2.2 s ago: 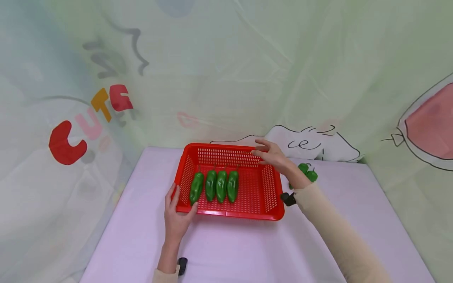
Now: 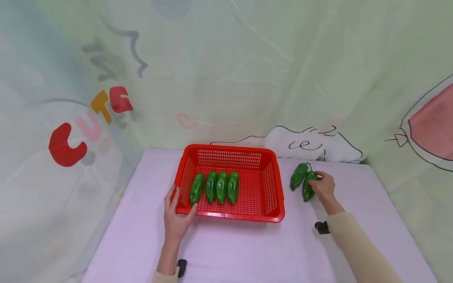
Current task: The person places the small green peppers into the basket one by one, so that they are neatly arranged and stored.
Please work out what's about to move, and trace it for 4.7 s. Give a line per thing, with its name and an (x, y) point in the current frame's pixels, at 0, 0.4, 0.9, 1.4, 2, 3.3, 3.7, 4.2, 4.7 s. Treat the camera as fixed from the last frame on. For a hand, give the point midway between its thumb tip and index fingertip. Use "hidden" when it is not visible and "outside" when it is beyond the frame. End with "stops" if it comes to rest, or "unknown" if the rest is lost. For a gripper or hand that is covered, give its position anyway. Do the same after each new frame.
small green pepper: (309, 186) (310, 182) (300, 171) (268, 166) (246, 173) (242, 187) stops
right hand: (324, 177) (324, 173) (314, 161) (282, 155) (259, 161) (254, 176) (255, 176) (266, 155) (291, 146)

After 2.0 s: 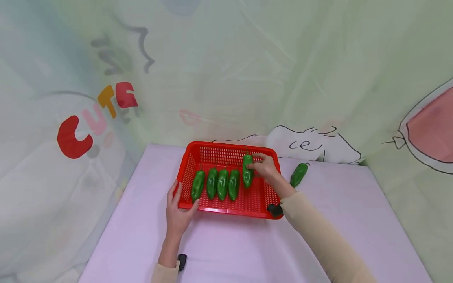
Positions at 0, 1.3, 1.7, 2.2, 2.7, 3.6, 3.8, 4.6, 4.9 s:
small green pepper: (248, 171) (243, 185) stops
small green pepper: (299, 175) (299, 175) (299, 175) (299, 175) (299, 175) (299, 175) (301, 172) (297, 171) (296, 165)
right hand: (260, 159) (255, 174) (255, 174) (267, 154) (292, 145) (315, 160) (314, 165) (309, 167) (308, 160)

